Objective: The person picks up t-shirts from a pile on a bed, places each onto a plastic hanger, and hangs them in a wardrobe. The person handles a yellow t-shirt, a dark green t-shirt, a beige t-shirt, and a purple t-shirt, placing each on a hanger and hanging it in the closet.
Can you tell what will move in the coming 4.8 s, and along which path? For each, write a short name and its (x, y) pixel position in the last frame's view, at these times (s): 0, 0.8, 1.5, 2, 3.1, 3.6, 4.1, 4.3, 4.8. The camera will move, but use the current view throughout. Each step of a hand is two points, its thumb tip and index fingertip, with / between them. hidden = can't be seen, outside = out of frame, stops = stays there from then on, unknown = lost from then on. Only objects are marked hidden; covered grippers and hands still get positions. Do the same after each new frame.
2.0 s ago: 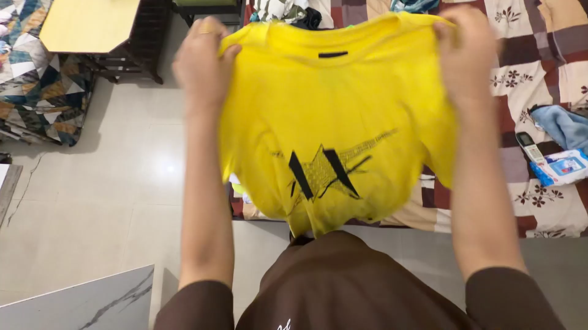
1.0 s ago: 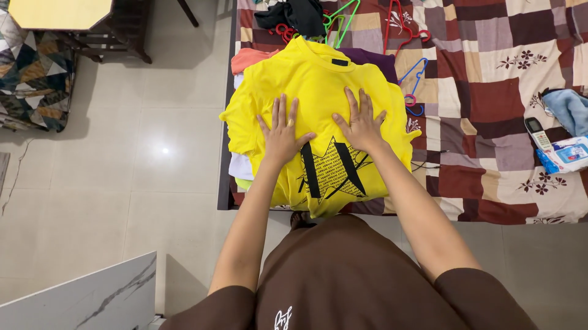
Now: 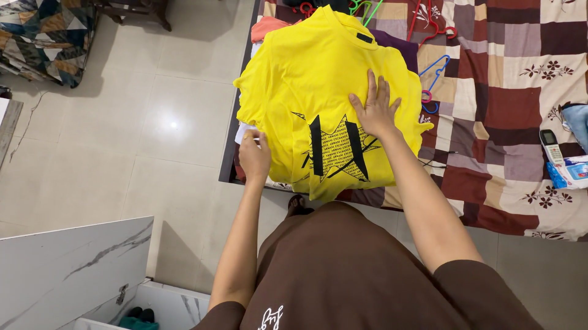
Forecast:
pink plastic hanger: hidden hidden hidden hidden (412, 95) (412, 95) (406, 94) (407, 95) (450, 86)
left hand: (265, 135)/(260, 137) (226, 133)/(225, 136) (313, 121)/(309, 95) (323, 124)/(318, 100) (442, 82)/(441, 62) (447, 55)/(446, 41) (443, 55)/(443, 44) (442, 54)/(442, 44) (445, 54)/(448, 48)
right hand: (351, 96)/(370, 72) (355, 102)/(375, 79) (356, 117)/(376, 92) (363, 126)/(386, 103) (457, 110)/(452, 110) (433, 122)/(433, 122) (407, 130)/(411, 121) (406, 133)/(412, 125) (457, 120)/(460, 111)

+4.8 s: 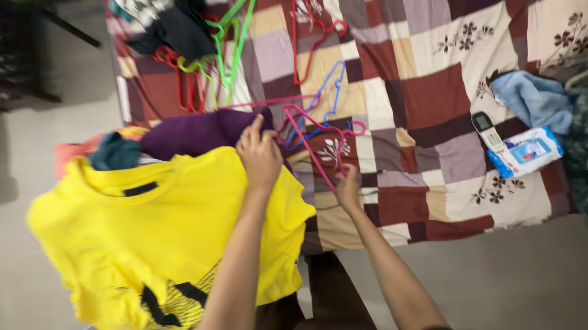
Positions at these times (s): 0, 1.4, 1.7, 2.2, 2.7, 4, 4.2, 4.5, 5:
yellow t-shirt: (165, 243) (165, 243) (173, 238) (171, 252) (176, 247) (117, 303) (109, 313) (131, 293) (132, 294)
pink plastic hanger: (322, 142) (199, 267) (176, 273) (96, 270) (8, 276) outside outside outside (63, 296)
left hand: (273, 143)/(274, 135) (125, 244)/(93, 216) (98, 239)/(98, 226) (93, 328)/(91, 310) (95, 291)/(80, 269) outside outside outside outside
right hand: (343, 176)/(344, 165) (254, 285)/(228, 287) (232, 296)/(216, 311) outside outside outside outside outside (28, 326)/(80, 323)

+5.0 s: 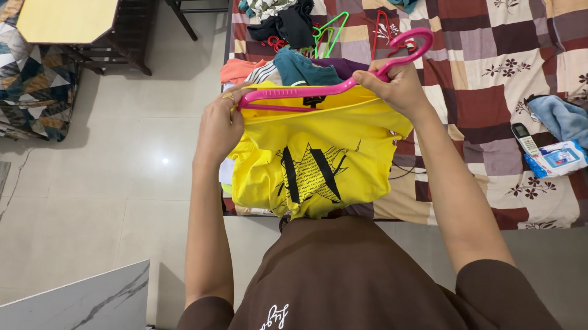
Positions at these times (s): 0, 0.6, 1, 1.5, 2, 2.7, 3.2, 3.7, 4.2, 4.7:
yellow t-shirt: (311, 148) (319, 155) (312, 152) (278, 155) (263, 185) (239, 198) (224, 217) (102, 242) outside outside
pink plastic hanger: (335, 93) (325, 101) (320, 99) (235, 90) (199, 134) (133, 167) (111, 199) outside outside hidden
left hand: (234, 110)/(253, 90) (310, 106)/(316, 81) (284, 112)/(265, 90) (196, 122)/(178, 124) (164, 158)/(150, 155) (110, 205)/(96, 219) (86, 245)/(79, 248) outside outside unknown
right hand: (356, 78)/(372, 89) (316, 98)/(324, 97) (314, 97)/(318, 89) (320, 98)/(319, 82) (224, 142)/(223, 118) (205, 131)/(206, 119) (167, 165)/(166, 156) (41, 222)/(33, 213) outside outside

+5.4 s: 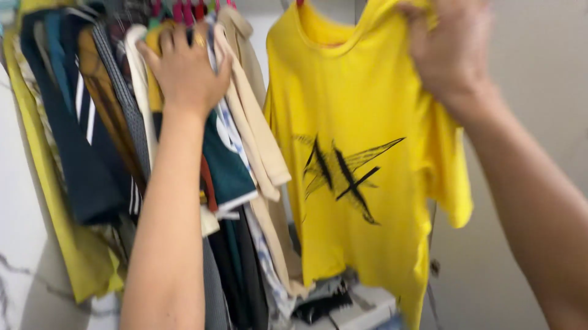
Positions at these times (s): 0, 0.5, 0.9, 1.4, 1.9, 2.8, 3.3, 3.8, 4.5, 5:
yellow t-shirt: (354, 151) (287, 133) (277, 139) (278, 133) (278, 133) hidden hidden hidden hidden hidden
pink plastic hanger: (317, 23) (250, 16) (240, 21) (257, 28) (257, 28) hidden hidden hidden hidden hidden
left hand: (227, 58)/(200, 21) (238, 75)/(211, 48) (241, 75)/(220, 45) (272, 69)/(240, 37) (292, 158)/(297, 134) (587, 269)/outside outside unknown
right hand: (417, 15)/(418, 10) (292, 16)/(298, 11) (259, 38)/(265, 35) (274, 47)/(270, 41) (338, 142)/(334, 126) outside unknown

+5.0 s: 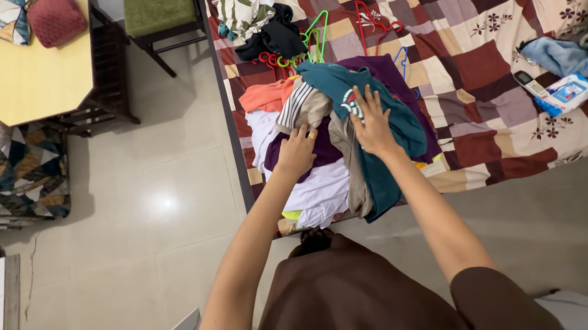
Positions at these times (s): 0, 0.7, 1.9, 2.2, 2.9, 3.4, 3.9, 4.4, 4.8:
dark green printed t-shirt: (375, 128) (352, 143) (358, 152) (351, 154) (354, 155) (374, 136) stops
blue plastic hanger: (403, 62) (403, 62) (403, 62) (403, 62) (403, 62) (403, 62) (403, 62) (403, 62) (417, 66)
left hand: (314, 158)/(313, 130) (308, 152)/(305, 141) (326, 143)/(310, 128) (326, 144)/(312, 128) (332, 145)/(312, 128) (418, 73)/(411, 69) (428, 52)/(421, 34) (419, 41)/(413, 46) (415, 43)/(409, 48)
right hand: (350, 116)/(355, 88) (362, 115)/(367, 89) (390, 130)/(392, 103) (394, 136)/(397, 111) (400, 133)/(401, 108) (430, 89)/(420, 86) (437, 90)/(434, 92) (407, 94)/(406, 95) (409, 87)/(407, 85)

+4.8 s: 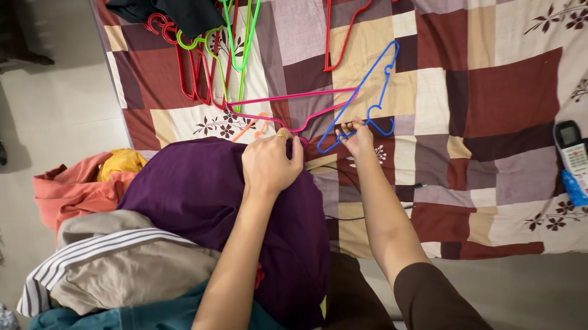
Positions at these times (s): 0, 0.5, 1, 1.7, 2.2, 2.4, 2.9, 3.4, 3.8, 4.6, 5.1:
dark green printed t-shirt: (156, 317) (156, 317) (156, 317) (156, 317) (147, 308) (162, 284) outside outside outside outside outside
blue plastic hanger: (367, 99) (362, 157) (355, 216) outside (125, 319) (99, 276) outside outside hidden outside outside
left hand: (297, 137)/(288, 141) (292, 155)/(286, 154) (330, 231)/(278, 187) outside outside outside outside outside outside outside outside
right hand: (354, 121)/(355, 117) (378, 163)/(374, 153) (389, 259)/(375, 242) outside outside outside outside outside unknown

